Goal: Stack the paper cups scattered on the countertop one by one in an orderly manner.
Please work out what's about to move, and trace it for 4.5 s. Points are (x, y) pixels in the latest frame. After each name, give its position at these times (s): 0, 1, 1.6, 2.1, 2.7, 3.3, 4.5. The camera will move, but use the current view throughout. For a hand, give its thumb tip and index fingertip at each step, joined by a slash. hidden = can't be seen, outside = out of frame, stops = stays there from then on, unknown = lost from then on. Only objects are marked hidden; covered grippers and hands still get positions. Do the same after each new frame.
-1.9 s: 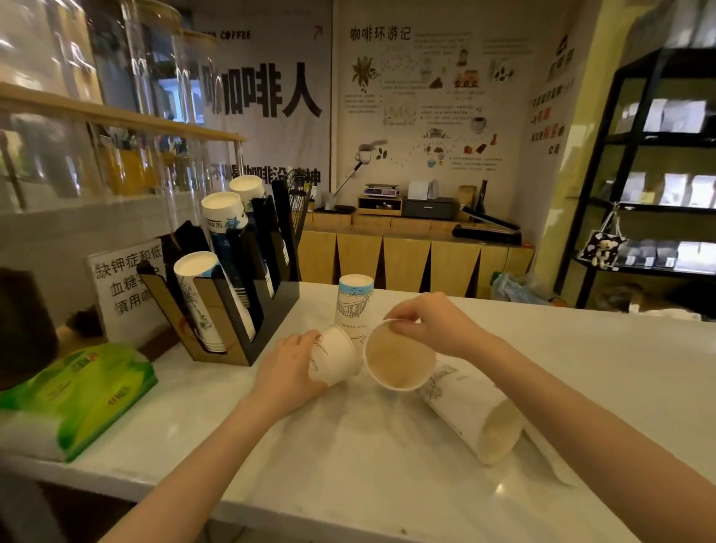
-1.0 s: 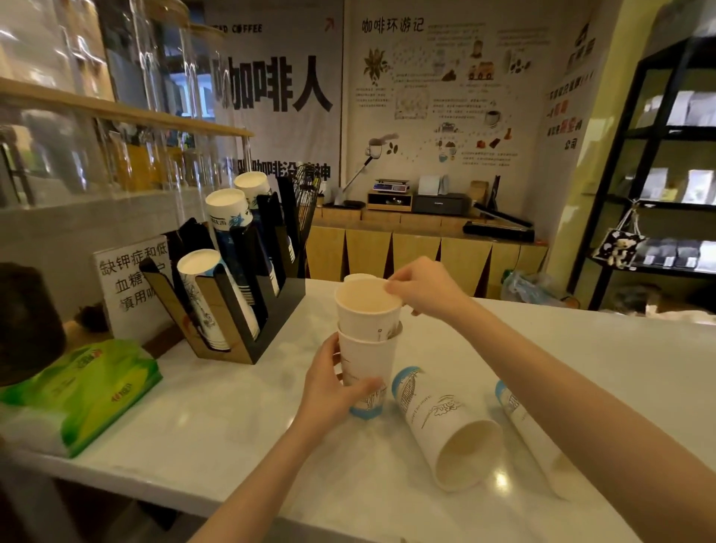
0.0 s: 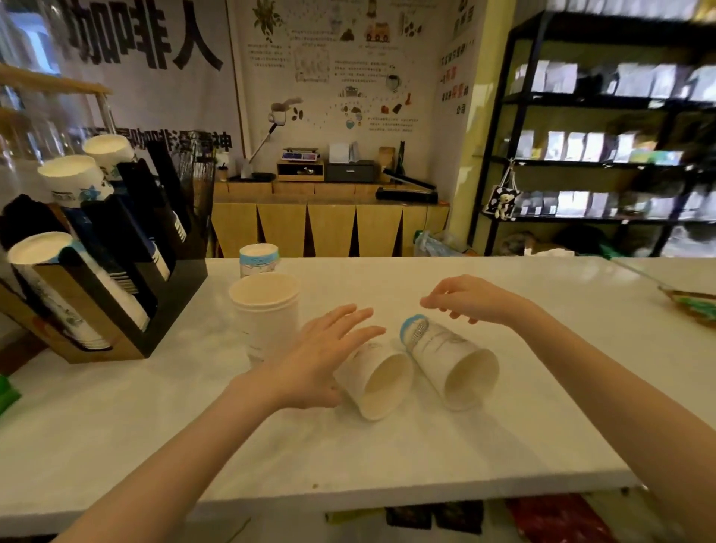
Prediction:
white paper cup with blue base: (268, 330) (268, 330) (268, 338) (264, 343) (278, 340) (284, 335) (262, 188)
white paper cup with blue base: (373, 378) (248, 216) (265, 272) hidden hidden hidden hidden
white paper cup with blue base: (450, 360) (388, 262) (268, 191) (259, 244) (257, 264) (280, 272) hidden
left hand: (352, 388)/(388, 322) (254, 214)/(221, 175) (278, 290)/(244, 264) (267, 299)/(241, 264) (282, 307)/(245, 252) (291, 305)/(284, 266) (282, 238)/(238, 216)
right hand: (418, 299)/(430, 303) (373, 260)/(384, 251) (302, 225)/(250, 194) (319, 299)/(242, 280) (291, 310)/(259, 279) (274, 356)/(290, 294) (252, 168)/(281, 129)

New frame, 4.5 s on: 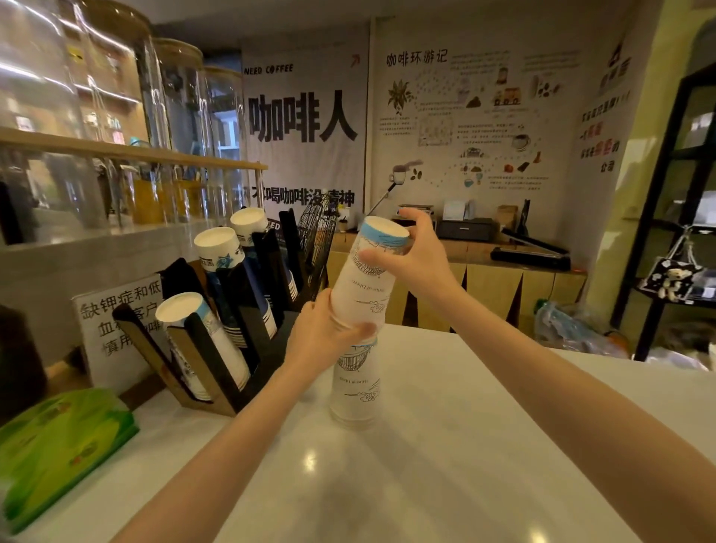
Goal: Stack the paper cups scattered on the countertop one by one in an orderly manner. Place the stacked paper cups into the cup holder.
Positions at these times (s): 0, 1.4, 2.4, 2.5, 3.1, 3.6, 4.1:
white paper cup with blue base: (369, 274) (357, 354) (121, 181) (109, 196) (134, 266) (128, 296) (139, 297)
white paper cup with blue base: (356, 383) (368, 420) hidden hidden hidden hidden hidden
left hand: (383, 325)/(343, 292) (369, 395)/(340, 364) (173, 255)/(150, 205) (163, 266)/(143, 221) (175, 323)/(175, 287) (177, 316)/(168, 278) (179, 313)/(176, 281)
right hand: (363, 250)/(398, 209) (353, 376)/(366, 360) (158, 227)/(176, 209) (146, 235)/(172, 219) (158, 297)/(190, 280) (213, 302)/(216, 311) (219, 303)/(229, 317)

